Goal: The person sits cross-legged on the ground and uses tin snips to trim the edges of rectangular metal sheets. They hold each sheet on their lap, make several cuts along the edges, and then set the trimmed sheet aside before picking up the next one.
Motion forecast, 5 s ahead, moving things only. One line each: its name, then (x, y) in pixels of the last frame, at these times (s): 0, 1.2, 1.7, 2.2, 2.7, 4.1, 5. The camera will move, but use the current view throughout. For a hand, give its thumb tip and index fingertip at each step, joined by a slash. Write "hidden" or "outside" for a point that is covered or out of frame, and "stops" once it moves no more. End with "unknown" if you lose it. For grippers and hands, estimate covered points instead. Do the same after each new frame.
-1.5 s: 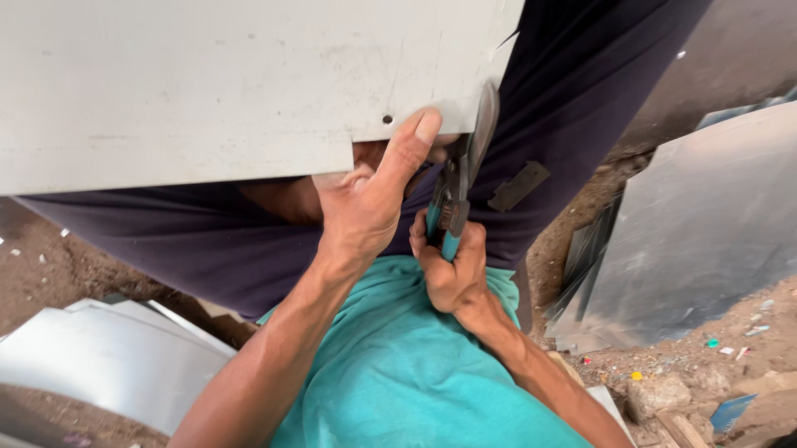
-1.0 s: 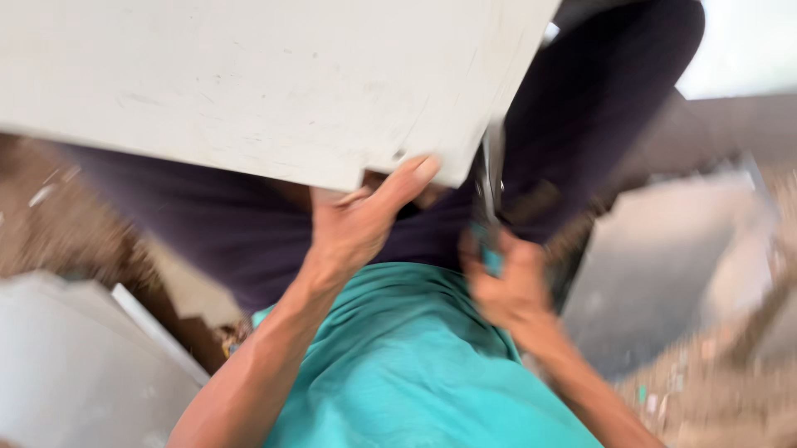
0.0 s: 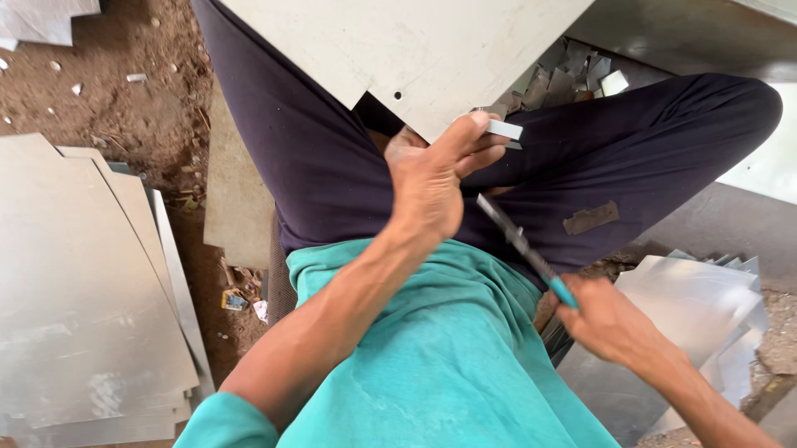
tin snips with teal handles: (523, 245) (510, 310) stops
matte white metal sheet: (411, 50) outside (699, 1) outside outside outside outside
shiny reflective metal sheet: (770, 168) (770, 168) (770, 168) (770, 168) (770, 168) outside (650, 159)
white metal offcut strip: (502, 129) (468, 190) stops
left hand: (483, 124)/(473, 115) outside (614, 265)/(567, 211) (670, 127)/(657, 135) outside outside outside
right hand: (557, 310)/(560, 303) (720, 260)/(706, 261) (796, 371)/(779, 362) outside outside outside (716, 439)/(708, 439)

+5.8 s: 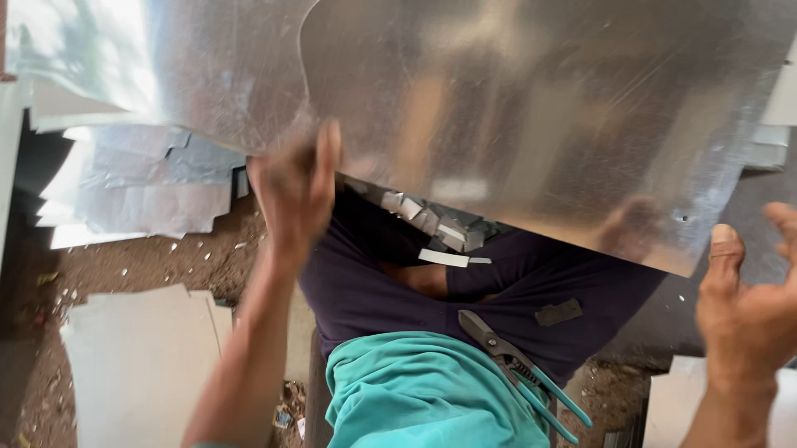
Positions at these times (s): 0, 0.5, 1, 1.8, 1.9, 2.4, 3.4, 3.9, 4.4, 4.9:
tin snips with teal handles: (513, 365) (513, 365) (513, 365) (513, 365) (513, 365) (513, 365) (536, 330) (542, 263) (523, 248) (500, 294)
shiny reflective metal sheet: (461, 100) (419, 88) (497, 118) (524, 125) (519, 127) (510, 134) (413, 178) (400, 184) (387, 191) (390, 156)
small dark notched metal template: (558, 312) (558, 312) (646, 320) (735, 301) (754, 297) (667, 257) (550, 262) stops
left hand: (323, 132)/(333, 164) (472, 189)/(475, 135) (562, 202)/(640, 191) (584, 196)/(652, 178) (577, 193)/(646, 180) (573, 192)/(643, 180) (380, 247)/(371, 230) (418, 231)/(430, 228) (398, 220)/(407, 214) (451, 193)/(458, 190)
right hand: (714, 240)/(741, 232) (587, 297)/(587, 277) (685, 305)/(683, 284) (660, 218)/(683, 205) (771, 248)/(780, 246) (682, 246)/(696, 238) (563, 370)/(551, 346) (546, 310)/(513, 283) (532, 279)/(528, 278) (480, 327)/(464, 293)

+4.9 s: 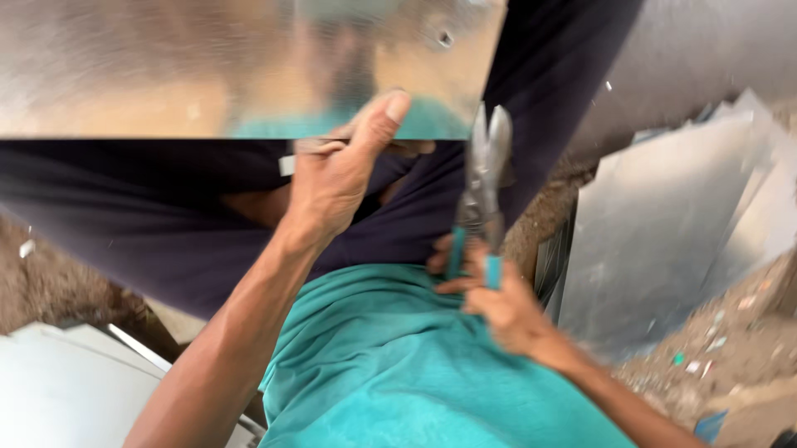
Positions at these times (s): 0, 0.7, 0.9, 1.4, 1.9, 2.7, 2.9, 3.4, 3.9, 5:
tin snips with teal handles: (481, 205) (468, 181) (475, 179) (489, 174) (488, 164) (562, 218) (569, 213) (568, 183) (470, 119) (549, 208)
shiny reflective metal sheet: (249, 65) (322, 68) (324, 71) (319, 64) (319, 57) (284, 14) (295, 5) outside outside outside
left hand: (394, 114)/(404, 95) (447, 108)/(450, 84) (453, 115)/(449, 90) (453, 139)/(460, 116) (464, 157)/(470, 143) (557, 130)/(554, 98) (554, 120)/(555, 85) (430, 99)/(443, 83) (509, 4)/outside (294, 61)/(297, 67)
right hand: (471, 296)/(440, 241) (451, 271)/(432, 225) (449, 247)/(437, 234) (448, 245)/(435, 224) (444, 229)/(445, 227) (527, 277)/(519, 265) (528, 281)/(519, 267) (536, 259)/(525, 241) (434, 204)/(415, 160) (560, 264)/(535, 221)

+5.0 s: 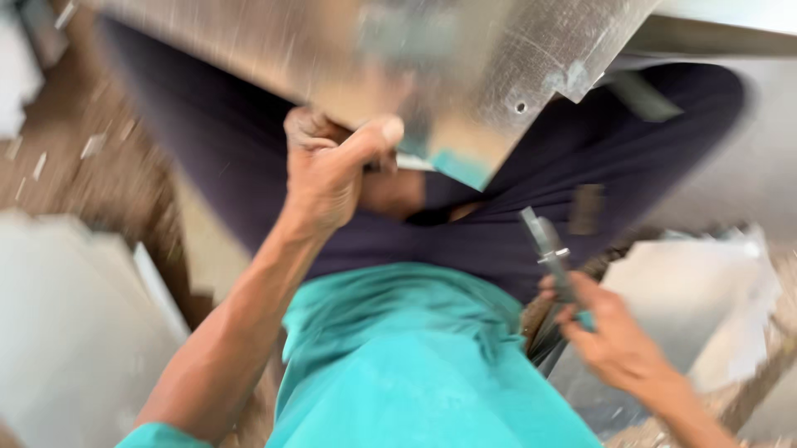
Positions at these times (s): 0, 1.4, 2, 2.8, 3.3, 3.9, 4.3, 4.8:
tin snips with teal handles: (557, 268) (440, 187) (515, 244) (552, 196) (517, 170) (510, 276) stops
shiny reflective metal sheet: (423, 56) (400, 48) outside outside outside outside outside outside
left hand: (411, 112)/(408, 116) (359, 156)/(340, 126) (321, 112)/(326, 128) (472, 64)/(486, 65) (509, 56)/(519, 58) (447, 7)/(452, 46) (353, 146)/(370, 156) outside
right hand: (567, 319)/(547, 277) (529, 232)/(528, 227) (527, 297)/(523, 295) (477, 273)/(460, 227) (445, 257)/(437, 225) (519, 318)/(534, 302) (538, 184)/(524, 169) unknown

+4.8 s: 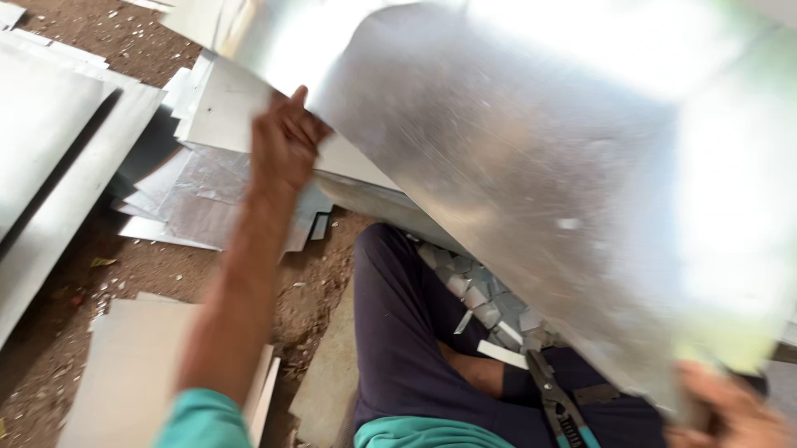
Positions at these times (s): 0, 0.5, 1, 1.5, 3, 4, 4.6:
tin snips with teal handles: (557, 404) (557, 404) (638, 423) outside (693, 375) (742, 361) (712, 374)
shiny reflective metal sheet: (536, 156) (488, 169) (524, 222) (551, 240) (550, 258) (543, 255) (522, 239)
left hand: (297, 90)/(305, 93) (401, 232)/(394, 235) (518, 357)/(516, 333) (645, 347)/(646, 346) (669, 337)/(669, 328) (660, 321)/(653, 317) (650, 330)/(645, 338)

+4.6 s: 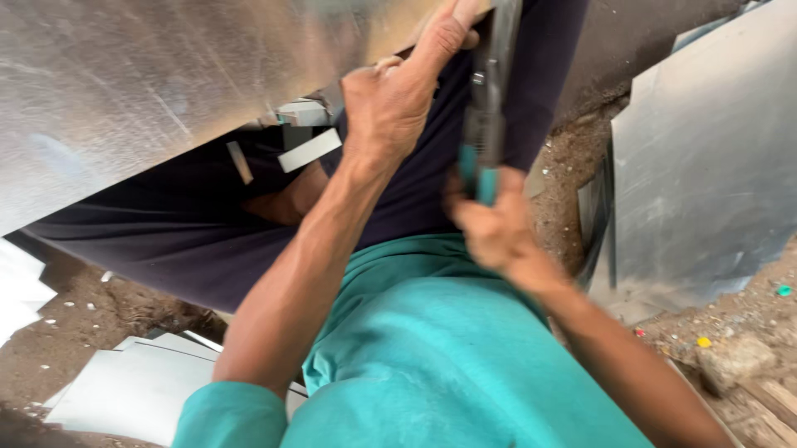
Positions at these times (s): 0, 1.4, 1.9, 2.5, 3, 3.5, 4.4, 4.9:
tin snips with teal handles: (486, 112) (497, 192) (496, 179) (506, 150) (465, 181) (409, 123) (372, 133) (430, 166)
shiny reflective metal sheet: (174, 75) (176, 63) (166, 81) (148, 66) (151, 100) (135, 104) (76, 136) (74, 132)
left hand: (441, 36)/(450, 47) (478, 62)/(467, 52) (496, 29)/(486, 15) (421, 108)/(366, 28) (180, 129)/(203, 107) (176, 131)/(230, 112) (320, 72)/(328, 44) (338, 57)/(337, 45)
right hand: (467, 197)/(460, 187) (497, 256)/(485, 254) (505, 249)/(488, 244) (504, 231)/(511, 222) (487, 241)/(477, 227) (461, 196)/(443, 175) (341, 235)/(344, 235) (437, 247)/(436, 237)

